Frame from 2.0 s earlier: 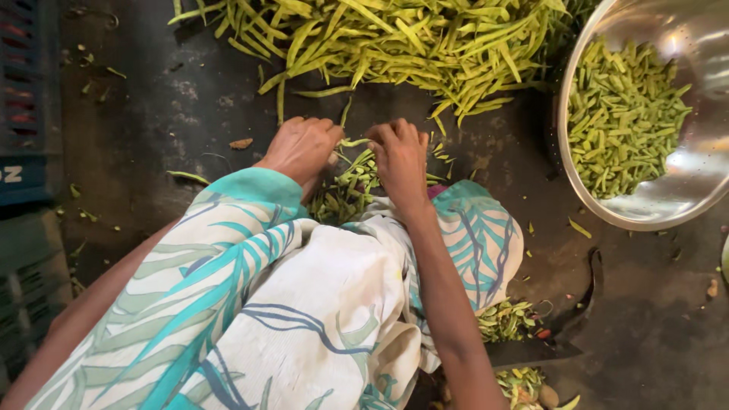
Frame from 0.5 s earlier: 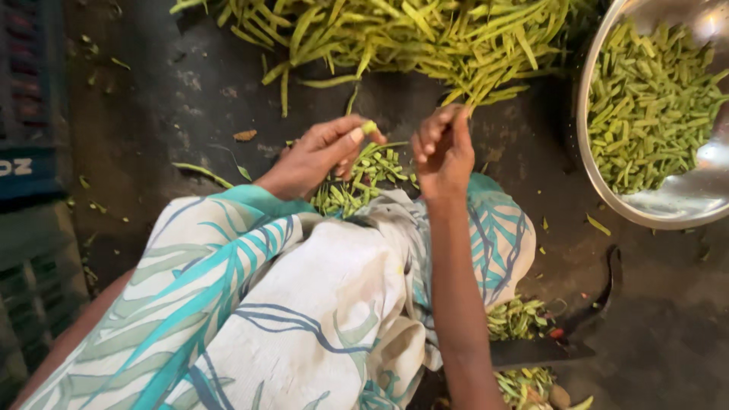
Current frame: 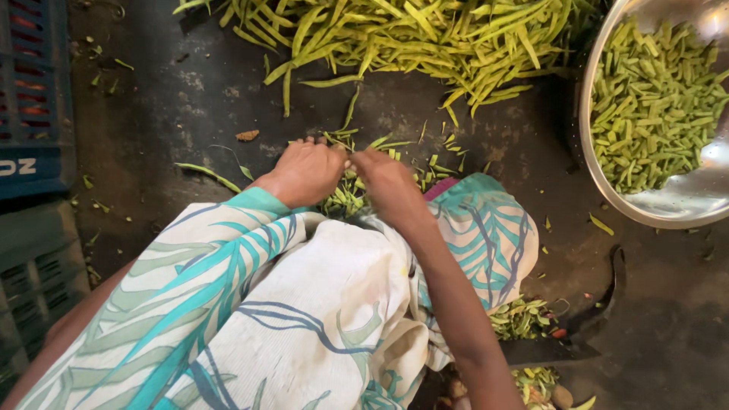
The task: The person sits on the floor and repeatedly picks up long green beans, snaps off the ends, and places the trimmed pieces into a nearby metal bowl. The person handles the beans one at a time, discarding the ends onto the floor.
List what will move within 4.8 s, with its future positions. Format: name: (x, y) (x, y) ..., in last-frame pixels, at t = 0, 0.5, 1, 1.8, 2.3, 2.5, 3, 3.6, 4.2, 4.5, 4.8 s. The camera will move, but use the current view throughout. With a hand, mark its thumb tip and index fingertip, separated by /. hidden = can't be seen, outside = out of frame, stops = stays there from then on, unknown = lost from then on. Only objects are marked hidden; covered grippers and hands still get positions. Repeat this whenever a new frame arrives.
green bean: (349, 157) (384, 150) hidden hidden hidden hidden hidden hidden hidden hidden hidden
green bean: hidden hidden (361, 151) (383, 126) (373, 134) (364, 137) (354, 114) (351, 151) (390, 161) hidden hidden
left hand: (348, 160)/(339, 160) (371, 144)/(385, 121) (348, 141)/(356, 133) (374, 149)/(382, 157) (357, 149)/(360, 137) (344, 152)/(345, 146) (348, 115)/(365, 127) (347, 155)/(347, 161) (379, 167)/(381, 157) (352, 182)/(368, 156) (343, 147)/(351, 138)
right hand: (358, 165)/(355, 154) (399, 130)/(385, 134) (377, 155)/(375, 145) (395, 127)/(392, 129) (382, 131)/(383, 131) (368, 144)/(373, 125) (441, 113)/(427, 120) (357, 154)/(359, 146) (414, 126)/(409, 123) (513, 117)/(500, 101) (416, 126)/(411, 124)

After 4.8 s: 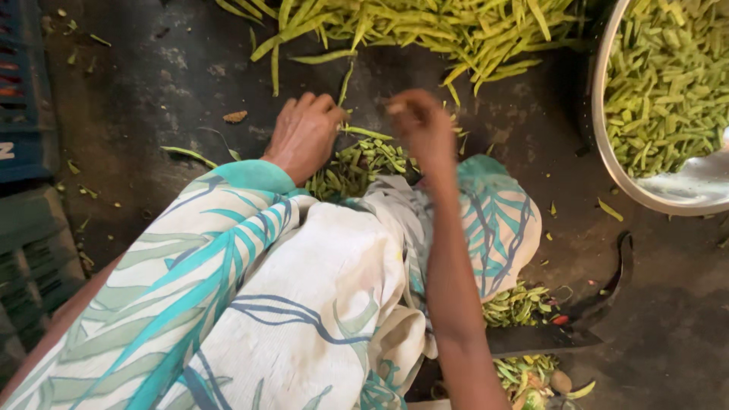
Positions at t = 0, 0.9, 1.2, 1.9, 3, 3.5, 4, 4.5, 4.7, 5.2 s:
green bean: (367, 133) (419, 121) (368, 118) (345, 99) (396, 142) hidden hidden hidden hidden hidden
green bean: (322, 58) (322, 58) (322, 58) (322, 58) (322, 58) (322, 62) (352, 123) (374, 111) (429, 108) (349, 139)
left hand: (335, 129)/(343, 120) (359, 139)/(368, 124) (360, 128)/(360, 131) (341, 102)/(361, 99) (375, 150)/(376, 149) (297, 69)/(294, 61) (335, 115)/(330, 111) (354, 127)/(357, 152) (350, 149)/(354, 147) (338, 147)/(335, 141)
right hand: (413, 106)/(408, 105) (422, 91)/(425, 80) (372, 111)/(381, 95) (409, 107)/(399, 100) (412, 112)/(405, 123) (402, 100)/(401, 90) (350, 132)/(354, 117) (393, 110)/(392, 108) (447, 87)/(441, 87) (358, 146)/(359, 136)

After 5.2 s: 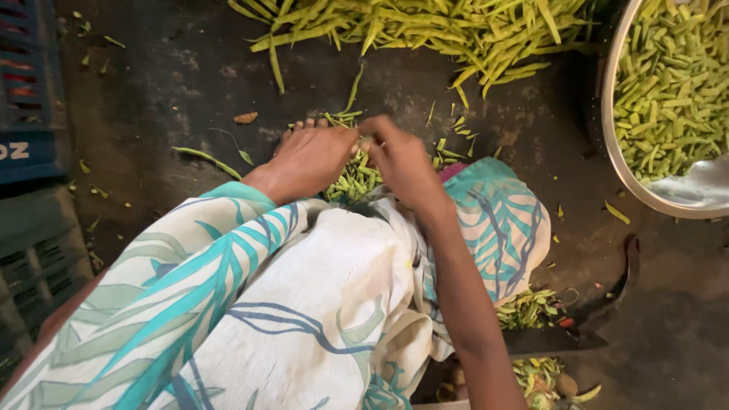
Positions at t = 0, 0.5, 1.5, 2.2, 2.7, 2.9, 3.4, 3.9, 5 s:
pile of long green beans: (412, 25) (412, 25) (412, 25) (412, 25) (412, 25) (412, 25) outside outside (406, 3)
green bean: (361, 139) (361, 112) (364, 106) (362, 122) hidden hidden hidden hidden hidden
left hand: (349, 148)/(345, 142) (355, 122)/(368, 97) (360, 113)/(377, 97) (352, 130)/(350, 139) (344, 183)/(361, 169) (352, 161)/(369, 133) (384, 71)/(393, 19) (381, 30)/outside (316, 49)/(320, 31)
right hand: (369, 146)/(371, 137) (434, 104)/(418, 106) (426, 105)/(414, 95) (364, 134)/(360, 131) outside (615, 50)/(700, 41) (476, 57)/(557, 10) (492, 28)/outside (430, 84)/(453, 64)

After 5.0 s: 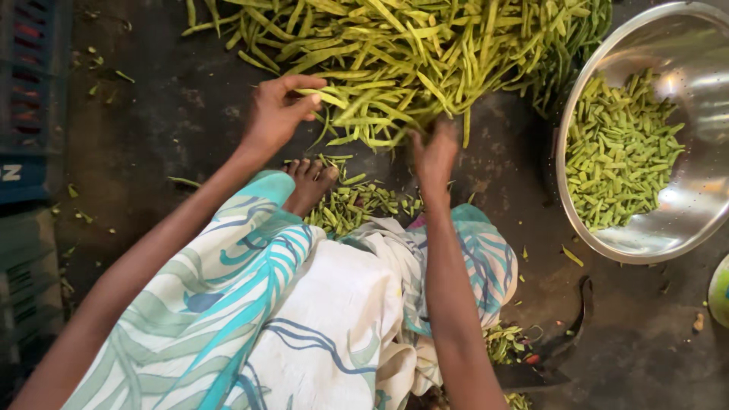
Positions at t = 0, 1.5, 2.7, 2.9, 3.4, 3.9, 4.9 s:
green bean: (322, 97) (349, 147) (349, 162) (346, 165) (352, 156) (341, 173) (399, 147)
left hand: (318, 98)/(322, 83) (336, 164)/(338, 151) (342, 173)/(332, 172) (342, 169)/(332, 172) (342, 160)/(357, 150) (339, 156)/(352, 154) (351, 150)/(362, 136)
right hand: (412, 133)/(432, 117) (357, 162)/(358, 145) (350, 173)/(353, 164) (355, 172)/(352, 164) (390, 150)/(380, 142) (346, 175)/(346, 167) (445, 139)/(428, 135)

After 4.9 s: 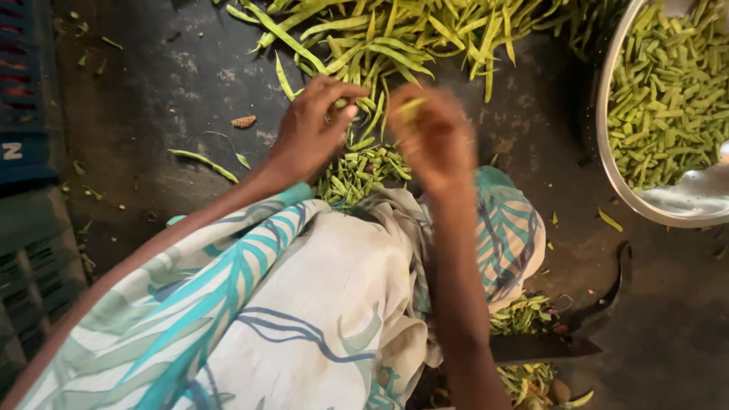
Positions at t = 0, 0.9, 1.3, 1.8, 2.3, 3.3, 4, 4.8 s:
green bean: hidden (362, 146) (404, 117) (363, 130) (347, 83) (379, 109) hidden hidden
left hand: (353, 112)/(365, 94) (354, 140)/(346, 137) (373, 145)/(375, 157) (353, 132)/(352, 139) (339, 93)/(358, 109) (364, 114)/(378, 117) (351, 122)/(360, 113) (364, 131)/(357, 142)
right hand: (461, 93)/(440, 89) (370, 137)/(370, 126) (435, 93)/(429, 92) (371, 131)/(368, 119) (441, 105)/(427, 108) (420, 106)/(404, 109) (382, 129)/(388, 119) (393, 118)/(396, 119)

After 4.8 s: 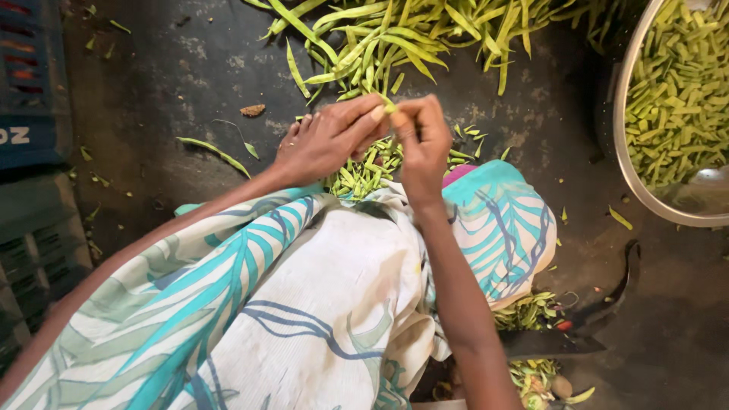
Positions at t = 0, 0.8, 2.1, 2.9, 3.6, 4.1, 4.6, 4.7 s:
green bean: (387, 106) (367, 130) (396, 129) hidden hidden hidden hidden hidden
green bean: hidden hidden hidden hidden (377, 123) (507, 103) (416, 135) (414, 138)
left hand: (375, 119)/(367, 130) (360, 134)/(360, 128) (381, 125)/(396, 99) (361, 146)/(360, 135) (367, 137)/(359, 130) (380, 163)/(394, 159) (368, 141)/(379, 133) (368, 141)/(377, 131)
right hand: (406, 106)/(409, 108) (371, 138)/(375, 127) (418, 96)/(406, 101) unknown

